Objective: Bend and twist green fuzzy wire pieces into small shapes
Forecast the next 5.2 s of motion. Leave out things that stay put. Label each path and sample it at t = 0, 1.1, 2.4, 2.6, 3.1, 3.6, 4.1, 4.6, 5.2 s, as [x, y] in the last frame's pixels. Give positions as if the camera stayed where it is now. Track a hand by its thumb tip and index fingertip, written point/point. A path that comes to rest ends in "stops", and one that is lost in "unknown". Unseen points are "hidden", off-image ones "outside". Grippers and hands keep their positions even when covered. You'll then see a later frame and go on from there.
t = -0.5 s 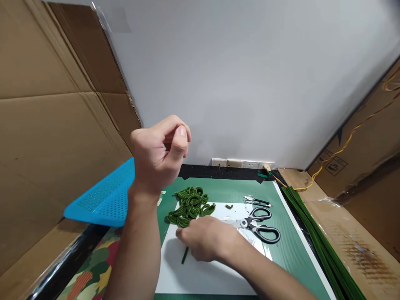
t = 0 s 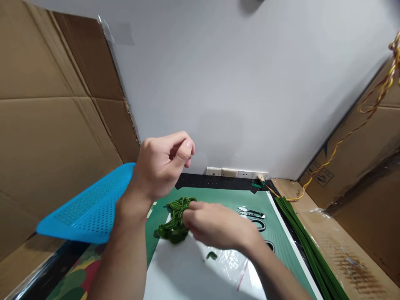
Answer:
short green fuzzy wire piece: hidden [232, 230] [238, 191] [246, 171] [248, 167] [251, 164] [253, 164] [255, 163] [251, 161]
left hand: [193, 142]/[190, 160] [234, 164]/[227, 174] [229, 164]/[222, 175] [237, 168]/[237, 170] [252, 161]/[253, 163] [248, 156]/[249, 164] [252, 158]/[262, 149] [263, 171]/[269, 150] [260, 165]/[269, 157]
right hand: [195, 227]/[194, 229] [235, 224]/[235, 222] [238, 195]/[240, 195] [243, 174]/[246, 175] [249, 170]/[245, 168] [251, 174]/[253, 165] [254, 169]/[253, 165] [255, 165]/[251, 163] [250, 166]/[253, 168]

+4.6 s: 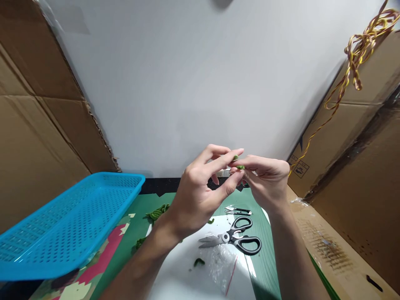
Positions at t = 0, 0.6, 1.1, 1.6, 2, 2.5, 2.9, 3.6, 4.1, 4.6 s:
short green fuzzy wire piece: [237, 164] [233, 162] [226, 162] [223, 164] [227, 167] [226, 169] [227, 179] [236, 164] [237, 167] [234, 161]
left hand: [242, 174]/[247, 152] [238, 168]/[247, 159] [225, 153]/[241, 155] [227, 159]/[231, 177] [237, 180]/[226, 194] [229, 172]/[225, 191] [231, 184]/[228, 200] [233, 175]/[236, 163] [225, 172]/[234, 168] [211, 172]/[225, 162]
right hand: [234, 168]/[230, 167] [230, 169]/[232, 171] [231, 167]/[237, 155] [231, 168]/[233, 155] [232, 175]/[232, 160] [226, 179]/[229, 162] [224, 188]/[224, 179] [234, 177]/[244, 162] [228, 181]/[240, 165] [230, 174]/[237, 155]

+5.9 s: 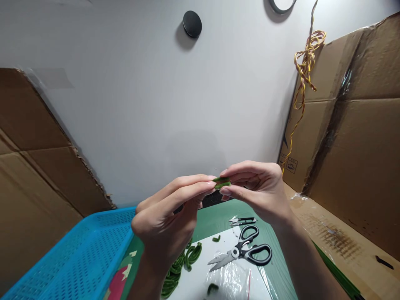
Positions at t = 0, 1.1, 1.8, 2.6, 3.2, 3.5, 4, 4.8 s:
short green fuzzy wire piece: [221, 182] [220, 183] [222, 182] [219, 178] [215, 179] [217, 180] [217, 180] [214, 172]
left hand: [201, 189]/[216, 189] [203, 189]/[215, 192] [203, 190]/[215, 192] [207, 190]/[213, 183] [213, 179]/[213, 185] [213, 182]/[213, 188] [216, 183]/[214, 186] [211, 182]/[212, 182]
right hand: [221, 199]/[221, 177] [221, 198]/[222, 182] [219, 199]/[221, 181] [225, 182]/[221, 176] [221, 184]/[220, 181] [222, 183]/[220, 180] [220, 184]/[223, 182] [219, 177]/[216, 177]

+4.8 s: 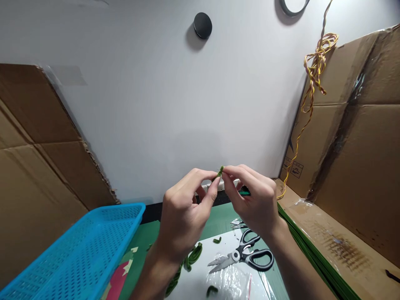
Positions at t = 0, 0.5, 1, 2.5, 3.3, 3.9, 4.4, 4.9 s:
short green fuzzy wire piece: [221, 172] [219, 171] [217, 175] [222, 180] [218, 175] [219, 179] [217, 189] [227, 185]
left hand: [218, 182]/[219, 182] [216, 180]/[218, 177] [216, 181]/[218, 181] [218, 186]/[219, 186] [217, 177]/[214, 180] [218, 182]/[217, 188] [217, 194]/[212, 204] [218, 194]/[223, 195]
right hand: [226, 177]/[223, 176] [224, 178]/[220, 178] [222, 182]/[220, 182] [225, 183]/[221, 186] [225, 180]/[222, 171] [226, 181]/[221, 178] [230, 189]/[222, 194] [228, 188]/[230, 194]

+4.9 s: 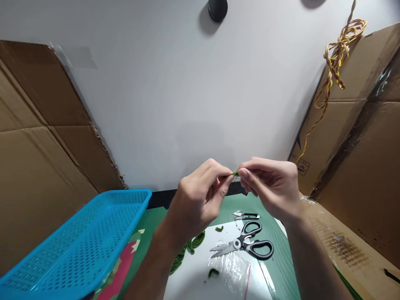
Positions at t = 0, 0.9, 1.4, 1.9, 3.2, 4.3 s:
short green fuzzy wire piece: [235, 174] [232, 174] [233, 172] [230, 173] [228, 168] [230, 169]
left hand: [226, 182]/[231, 183] [231, 178]/[233, 187] [234, 171]/[232, 188] [236, 171]/[229, 182] [236, 169]/[230, 175] [226, 166]/[226, 179]
right hand: [236, 177]/[238, 182] [238, 176]/[234, 181] [243, 176]/[237, 178] [241, 175]/[237, 175] [241, 171]/[236, 171] [239, 173]/[237, 177]

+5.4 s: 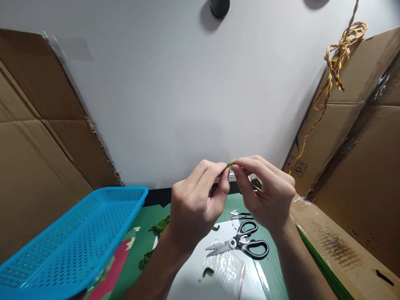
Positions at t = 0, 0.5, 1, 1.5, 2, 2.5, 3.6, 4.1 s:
short green fuzzy wire piece: [229, 165] [235, 169] [236, 168] [236, 167] [229, 170] [228, 169] [218, 177] [224, 175]
left hand: [225, 174]/[229, 174] [229, 176]/[235, 174] [230, 177]/[237, 173] [230, 176]/[233, 176] [228, 180]/[229, 190] [229, 180]/[227, 193] [223, 181]/[216, 196] [218, 176]/[223, 174]
right hand: [237, 169]/[233, 171] [244, 173]/[239, 174] [243, 173]/[238, 174] [241, 172]/[240, 165] [236, 174]/[233, 175] [232, 174]/[234, 175] [223, 176]/[226, 182] [228, 177]/[229, 185]

